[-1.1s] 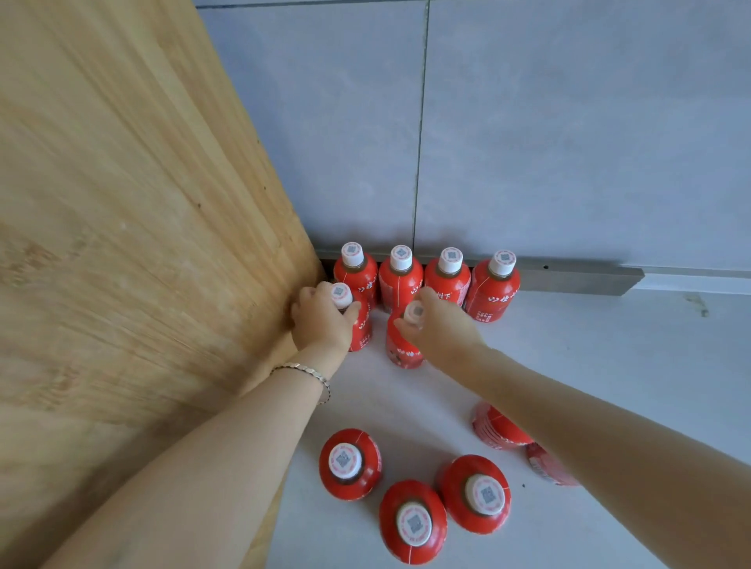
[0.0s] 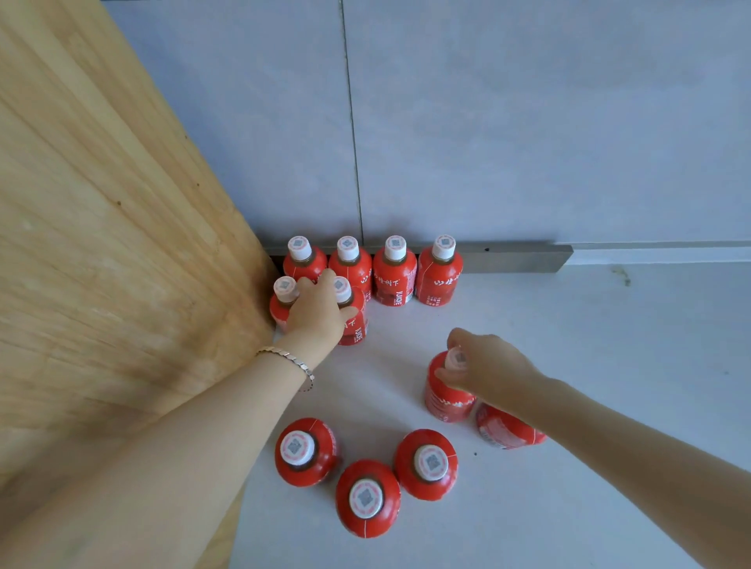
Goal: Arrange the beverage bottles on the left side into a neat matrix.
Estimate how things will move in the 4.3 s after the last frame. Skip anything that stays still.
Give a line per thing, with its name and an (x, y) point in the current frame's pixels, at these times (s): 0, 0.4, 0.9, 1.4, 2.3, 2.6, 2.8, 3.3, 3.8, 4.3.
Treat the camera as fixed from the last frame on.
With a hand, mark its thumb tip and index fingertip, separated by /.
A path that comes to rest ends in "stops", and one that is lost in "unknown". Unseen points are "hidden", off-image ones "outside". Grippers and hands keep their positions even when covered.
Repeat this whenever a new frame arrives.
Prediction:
red bottle with white cap: (451, 384) (387, 311) (399, 311) (398, 311) (391, 307) stops
red bottle with white cap: (509, 425) (509, 425) (509, 425) (445, 323) (439, 309) stops
red bottle with white cap: (305, 451) (305, 451) (305, 451) (305, 451) (305, 451) (316, 448) (314, 430) (329, 352) (325, 347) (323, 350)
red bottle with white cap: (367, 497) (367, 497) (367, 497) (367, 497) (367, 497) (360, 504) (362, 493) (370, 359) (371, 351) (371, 351)
left hand: (354, 308)/(334, 286) (350, 307)/(336, 284) (402, 299)/(384, 278) (403, 306)/(387, 278) (348, 353)/(335, 338) (320, 448)/(292, 447) (310, 412)/(291, 420) (334, 342)/(321, 338) (335, 334)/(312, 320) (334, 336)/(310, 317)
right hand: (437, 368)/(445, 346) (378, 293)/(392, 279) (509, 406)/(508, 370) (439, 309)/(454, 291) (418, 398)/(409, 376) (356, 520)/(344, 468) (359, 499)/(351, 454) (363, 348)/(384, 339) (467, 281)/(460, 277) (455, 269)/(451, 255)

